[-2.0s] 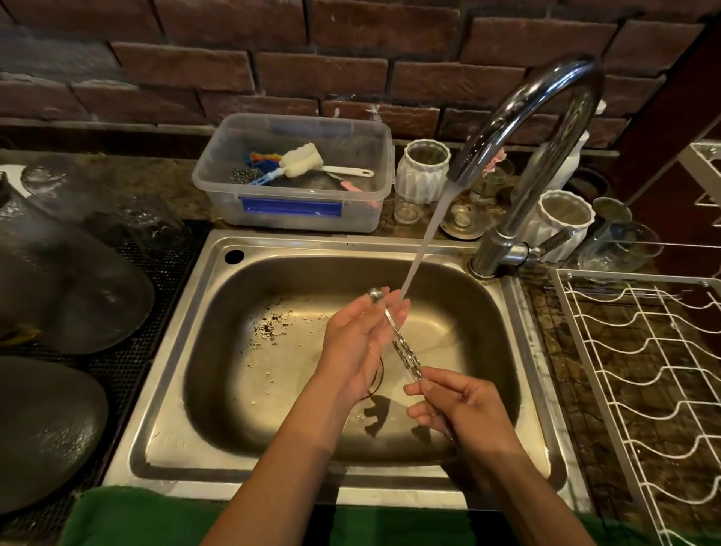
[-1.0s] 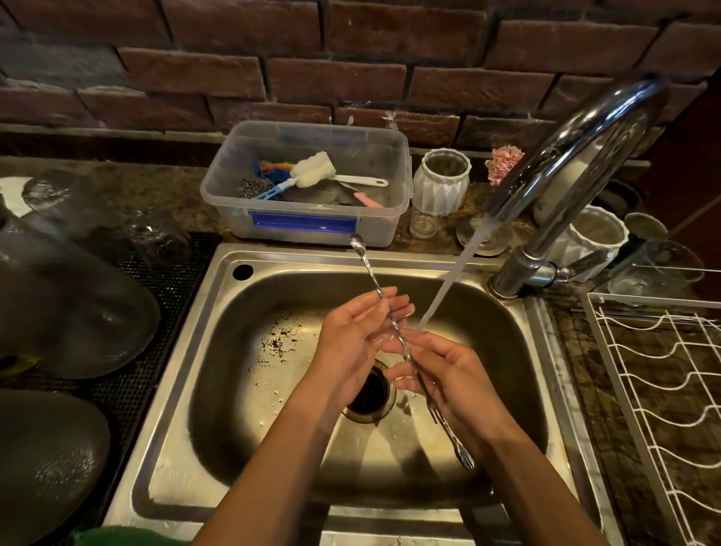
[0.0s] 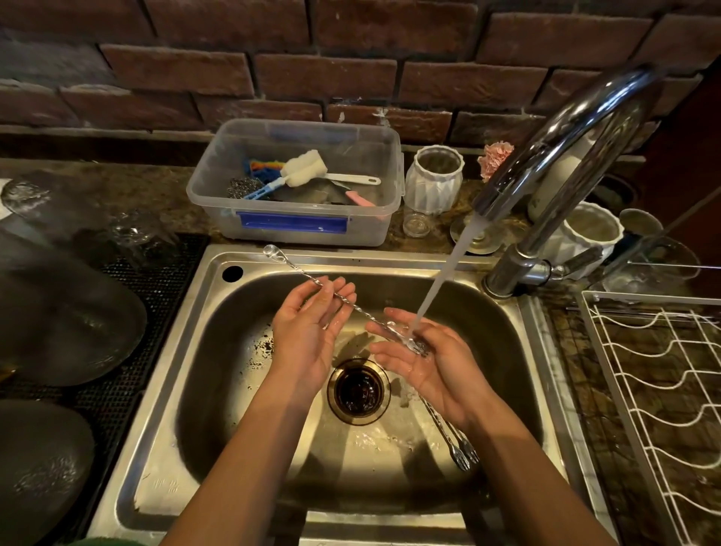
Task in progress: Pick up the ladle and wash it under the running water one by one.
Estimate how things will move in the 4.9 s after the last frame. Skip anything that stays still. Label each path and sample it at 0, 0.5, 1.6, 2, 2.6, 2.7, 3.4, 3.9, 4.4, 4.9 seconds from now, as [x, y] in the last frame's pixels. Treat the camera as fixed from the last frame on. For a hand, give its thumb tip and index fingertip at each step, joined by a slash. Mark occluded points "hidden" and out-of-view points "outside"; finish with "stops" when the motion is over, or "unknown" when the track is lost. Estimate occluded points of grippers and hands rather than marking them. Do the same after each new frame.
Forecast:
long twisted metal bar spoon: [347, 302] [375, 326] [438, 401] [432, 405] [395, 368] [392, 367] [434, 379] [429, 390] stops
left hand: [331, 288]/[329, 276] [370, 315]/[367, 301] [402, 353]/[416, 347] [408, 356]/[402, 343] [391, 333]/[388, 321] [388, 335]/[385, 322] [390, 366]/[400, 363] [391, 370]/[399, 370] [369, 404]/[368, 379] [370, 528]/[356, 488]
right hand: [405, 317]/[381, 311] [423, 355]/[401, 346] [492, 472]/[465, 448] [479, 486]/[464, 471] [413, 403]/[407, 395] [406, 399]/[402, 391] [444, 385]/[442, 393] [443, 385]/[441, 391] [460, 362]/[455, 376] [559, 294]/[554, 304]

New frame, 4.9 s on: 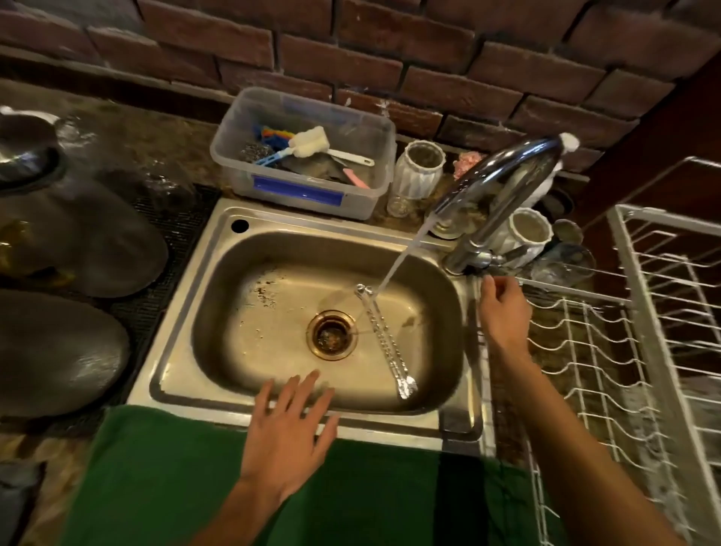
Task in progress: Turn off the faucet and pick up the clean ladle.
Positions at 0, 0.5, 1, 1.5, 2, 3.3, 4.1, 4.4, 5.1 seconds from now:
left hand: [332, 418]/[324, 397] [330, 413]/[326, 393] [330, 415]/[324, 400] [330, 415]/[325, 400] [330, 417]/[325, 404] [332, 418]/[328, 410] [382, 330]/[385, 331] [382, 328]/[386, 331] [380, 325]/[379, 327]
right hand: [490, 275]/[487, 283] [487, 256]/[486, 253] [500, 250]/[511, 252] [501, 251]/[507, 251] [501, 251]/[511, 250] [497, 255]/[502, 254] [414, 335]/[409, 338] [403, 331]/[400, 333] [390, 350]/[389, 350]

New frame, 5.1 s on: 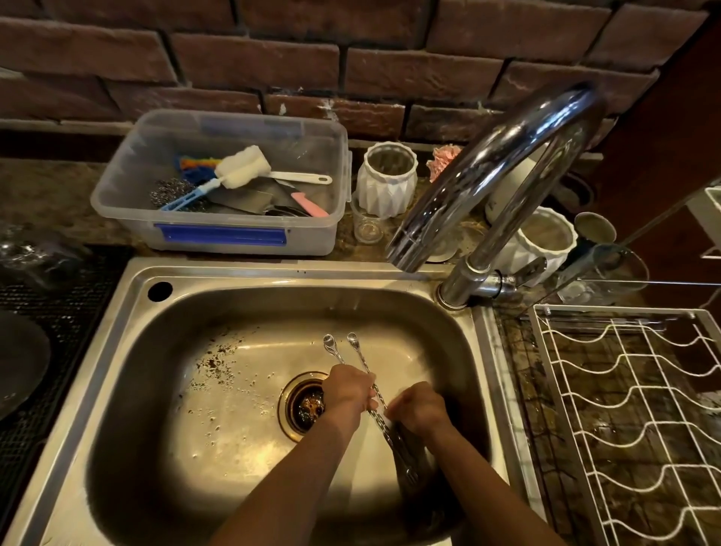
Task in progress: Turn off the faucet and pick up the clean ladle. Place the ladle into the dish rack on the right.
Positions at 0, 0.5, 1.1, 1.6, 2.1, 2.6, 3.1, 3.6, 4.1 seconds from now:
long twisted metal bar spoon: [382, 400] [392, 391] [370, 445] outside hidden hidden outside outside outside
left hand: [372, 381]/[371, 386] [382, 367]/[379, 367] [356, 409]/[350, 385] outside/[309, 487] unknown
right hand: [389, 415]/[389, 414] [406, 415]/[400, 406] [380, 479]/[370, 458] outside unknown

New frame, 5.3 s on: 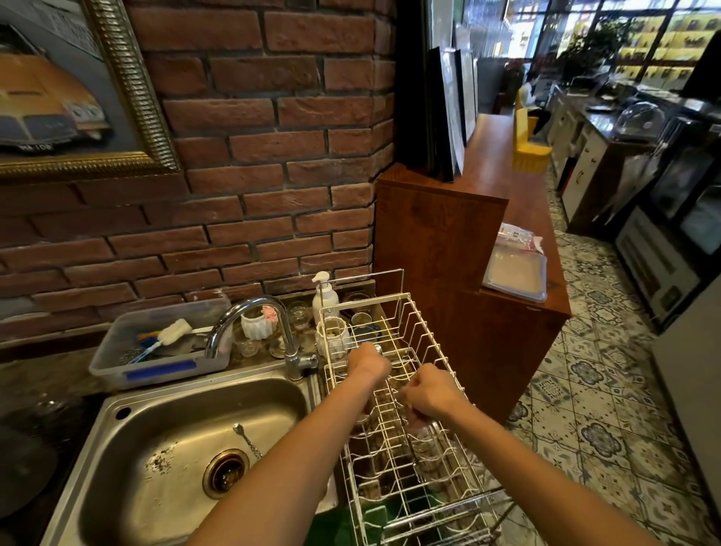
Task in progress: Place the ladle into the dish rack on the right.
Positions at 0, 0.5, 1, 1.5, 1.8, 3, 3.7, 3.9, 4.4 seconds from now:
long twisted metal bar spoon: [254, 449] [254, 449] [254, 449] [254, 449] [254, 449] [256, 459] [218, 447] [194, 447] [155, 412]
left hand: [381, 364]/[378, 363] [301, 333]/[307, 336] [209, 432]/[215, 431] [235, 458]/[236, 458] [249, 455]/[249, 458] [257, 450]/[257, 455] [212, 430]/[215, 426] [189, 420]/[192, 417] [150, 368]/[156, 366]
right hand: [402, 393]/[406, 399] [344, 330]/[341, 339] [239, 426]/[235, 427] [263, 463]/[260, 470] [274, 468]/[263, 468] [266, 466]/[263, 466] [242, 466]/[232, 465] [207, 471]/[206, 462] [160, 429]/[162, 420]

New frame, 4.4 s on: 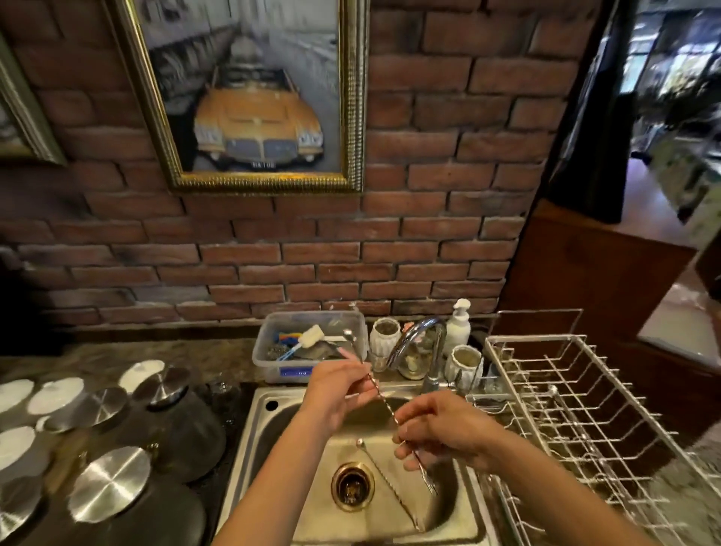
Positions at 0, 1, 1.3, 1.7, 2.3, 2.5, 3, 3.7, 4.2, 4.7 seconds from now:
long twisted metal bar spoon: [392, 414] [634, 453] [633, 470] [620, 469] [612, 462] stops
left hand: [368, 371]/[370, 369] [606, 404]/[604, 400] [607, 420]/[595, 414] [596, 428]/[573, 416] [600, 421]/[582, 414] [601, 423]/[585, 416] [595, 402]/[585, 403] [465, 390]/[477, 405] [371, 450]/[377, 458] [371, 469]/[374, 475]
right hand: [404, 433]/[398, 424] [666, 467]/[664, 469] [659, 474]/[648, 469] [642, 463]/[633, 454] [636, 470]/[613, 447] [638, 471]/[613, 444] [632, 462]/[624, 451] [512, 397]/[503, 404] [415, 465]/[411, 468] [406, 495]/[405, 494]

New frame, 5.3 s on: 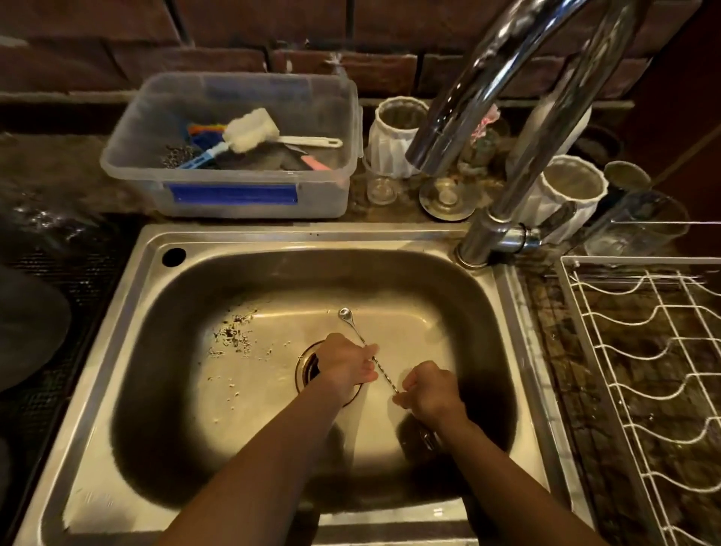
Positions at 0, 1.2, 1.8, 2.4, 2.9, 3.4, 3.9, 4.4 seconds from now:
long twisted metal bar spoon: [384, 375] [360, 405] hidden hidden hidden outside outside outside
left hand: [377, 353]/[370, 363] [343, 359]/[341, 344] [454, 192]/[432, 157] unknown
right hand: [393, 395]/[406, 387] [371, 441]/[367, 423] unknown

